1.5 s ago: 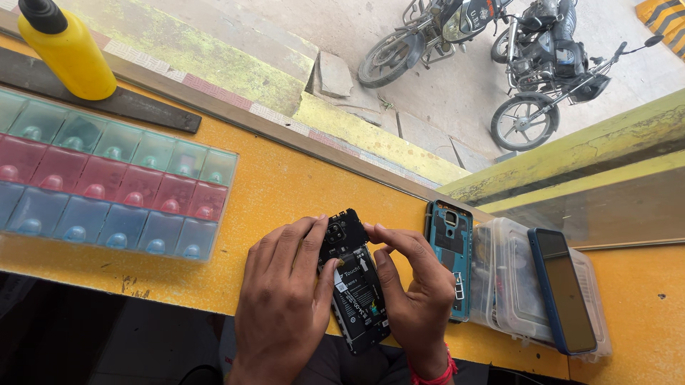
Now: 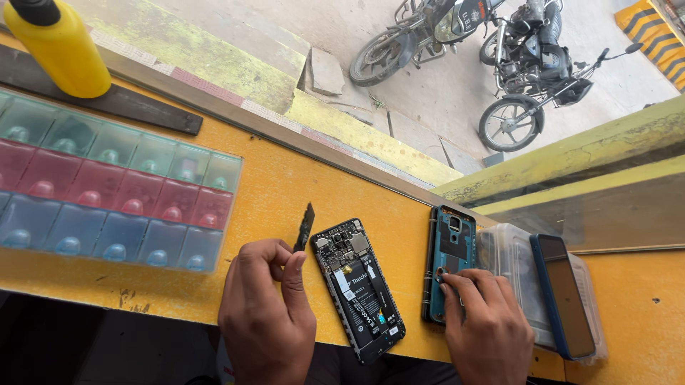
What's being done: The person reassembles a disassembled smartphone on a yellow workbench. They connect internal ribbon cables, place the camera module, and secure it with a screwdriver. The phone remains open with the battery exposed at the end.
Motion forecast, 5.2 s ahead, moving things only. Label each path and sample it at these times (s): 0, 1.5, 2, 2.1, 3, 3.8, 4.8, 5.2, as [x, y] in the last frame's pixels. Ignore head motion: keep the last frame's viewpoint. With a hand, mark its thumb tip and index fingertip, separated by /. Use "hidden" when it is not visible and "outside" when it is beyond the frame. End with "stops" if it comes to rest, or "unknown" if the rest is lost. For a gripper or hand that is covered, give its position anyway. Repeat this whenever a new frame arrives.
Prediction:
black motherboard cover with camera lens: [305, 228] [286, 236] [287, 236] [282, 232] stops
fingerprint sensor with ribbon cable: [441, 276] [442, 274] [440, 279] [400, 284] [348, 259] [357, 259] hidden hidden
left hand: [301, 249]/[283, 255] [283, 246]/[269, 220] [288, 244]/[281, 221] [307, 256]/[305, 228] [342, 260]/[333, 255] [352, 263]/[338, 258] [348, 262]/[330, 262] [345, 260]/[329, 262]
right hand: [447, 289]/[450, 278] [446, 284]/[446, 265] [447, 280]/[448, 266] [412, 285]/[407, 269] [379, 248]/[379, 236] [369, 265]/[365, 251] [366, 269]/[360, 253] [366, 269]/[358, 252]

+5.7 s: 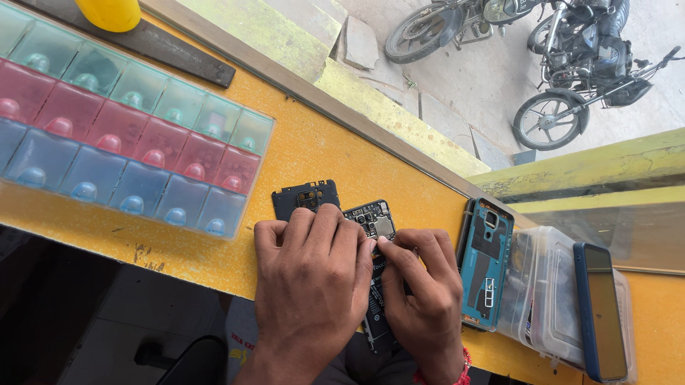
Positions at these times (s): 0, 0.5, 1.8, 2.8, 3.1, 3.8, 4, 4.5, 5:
opened smartphone with exposed battery: [377, 276] [380, 278] [378, 288] [375, 291] [374, 290] [375, 288] stops
black motherboard cover with camera lens: [306, 200] [306, 200] [354, 218] [369, 230] [370, 230] [370, 227] stops
fingerprint sensor with ribbon cable: hidden [386, 245] [375, 255] [378, 256] [378, 255] [374, 249] stops
left hand: [374, 242]/[353, 245] [378, 253]/[363, 248] [366, 256]/[339, 204] [367, 266]/[360, 217] [372, 268]/[357, 219] [368, 263]/[360, 218] [349, 249]/[351, 217] [349, 256]/[348, 219] [357, 272]/[371, 226]
right hand: [387, 257]/[384, 238] [407, 247]/[404, 237] [386, 276]/[387, 267] [388, 267]/[391, 254] [387, 265]/[390, 254] [398, 254]/[393, 232] [397, 258]/[390, 234] [401, 265]/[388, 237] [405, 266]/[395, 238]

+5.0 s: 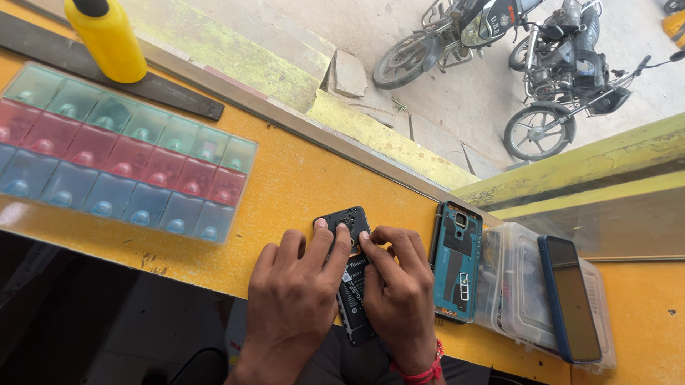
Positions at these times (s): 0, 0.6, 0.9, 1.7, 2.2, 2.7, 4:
opened smartphone with exposed battery: [351, 277] [361, 277] [367, 278] [375, 289] [403, 302] [393, 292] [404, 303]
black motherboard cover with camera lens: [342, 228] [347, 228] [348, 228] [353, 234] [381, 246] [372, 239] [382, 248]
clear plastic toolbox with hinged lid: [538, 294] [538, 294] [538, 294] [538, 294] [538, 294] [538, 294] [562, 306]
left hand: [332, 266]/[341, 226] [370, 266]/[362, 223] [365, 265]/[359, 226] [373, 275]/[370, 234] [386, 279]/[387, 243] [379, 272]/[379, 239] [384, 284]/[389, 247]
right hand: [375, 261]/[363, 236] [377, 250]/[368, 213] [372, 229]/[367, 219] [382, 230]/[379, 221] [416, 265]/[418, 241] outside [580, 381]/[591, 373]

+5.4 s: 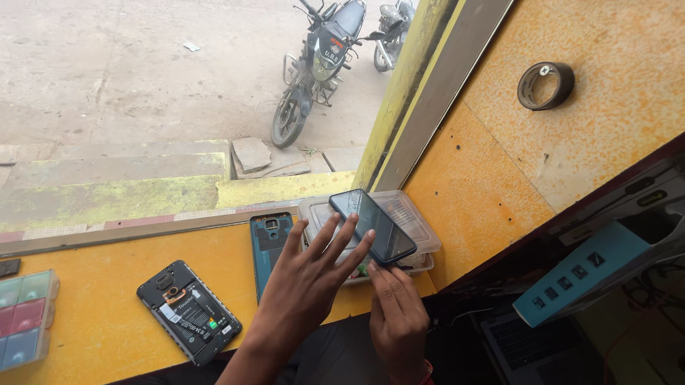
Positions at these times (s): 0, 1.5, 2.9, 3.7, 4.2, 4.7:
red precision screwdriver: hidden [398, 319] [304, 305] [291, 273] [314, 283] [307, 278]
left hand: [340, 273]/[366, 233] [343, 256]/[358, 229] [184, 283]/[135, 271] [170, 303]/[132, 277] [193, 305]/[174, 271] [197, 305]/[178, 274]
right hand: [376, 286]/[373, 266] [401, 321]/[409, 315] [287, 309]/[305, 300] [287, 277]/[317, 263] [313, 287]/[329, 273] [305, 284]/[320, 267]

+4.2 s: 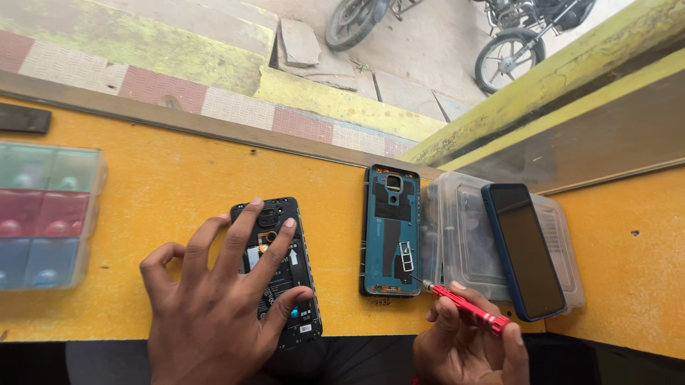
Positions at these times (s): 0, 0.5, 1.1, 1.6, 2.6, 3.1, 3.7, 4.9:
opened smartphone with exposed battery: [277, 274] [280, 271] [273, 275] [264, 275] stops
black motherboard cover with camera lens: [268, 219] [270, 217] [259, 221] [245, 219] [246, 217] [246, 217] [244, 218] [240, 220]
red precision screwdriver: [463, 305] [461, 298] [433, 273] [345, 222] [337, 226] [336, 225] [310, 228] [295, 236]
left hand: [310, 289]/[287, 224] [308, 283]/[286, 225] [287, 284]/[275, 231] [262, 274]/[259, 224] [263, 272]/[260, 224] [262, 274]/[258, 224] [262, 275]/[257, 225] [261, 280]/[253, 226]
right hand: [450, 302]/[507, 312] [445, 298]/[504, 303] [423, 272]/[500, 267] [342, 221]/[393, 204] [337, 221]/[381, 205] [333, 220]/[377, 206] [307, 236]/[340, 209] [292, 234]/[318, 212]

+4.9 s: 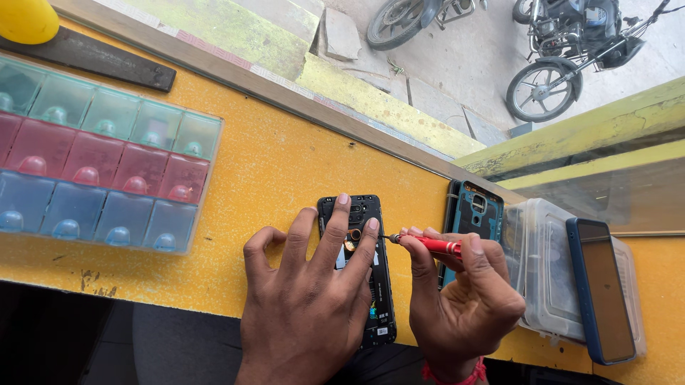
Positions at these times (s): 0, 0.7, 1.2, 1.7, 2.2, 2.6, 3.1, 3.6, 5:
red precision screwdriver: [430, 245] [426, 233] [425, 231] [430, 233] [573, 311] [545, 318] [533, 312] [546, 305] [434, 178]
right hand: [417, 240]/[473, 226] [413, 239]/[469, 217] [414, 233]/[467, 197] [413, 231]/[468, 218] [545, 295]/[643, 291] [524, 309]/[608, 320] [512, 300]/[597, 317] [524, 292]/[614, 308] [414, 182]/[481, 163]

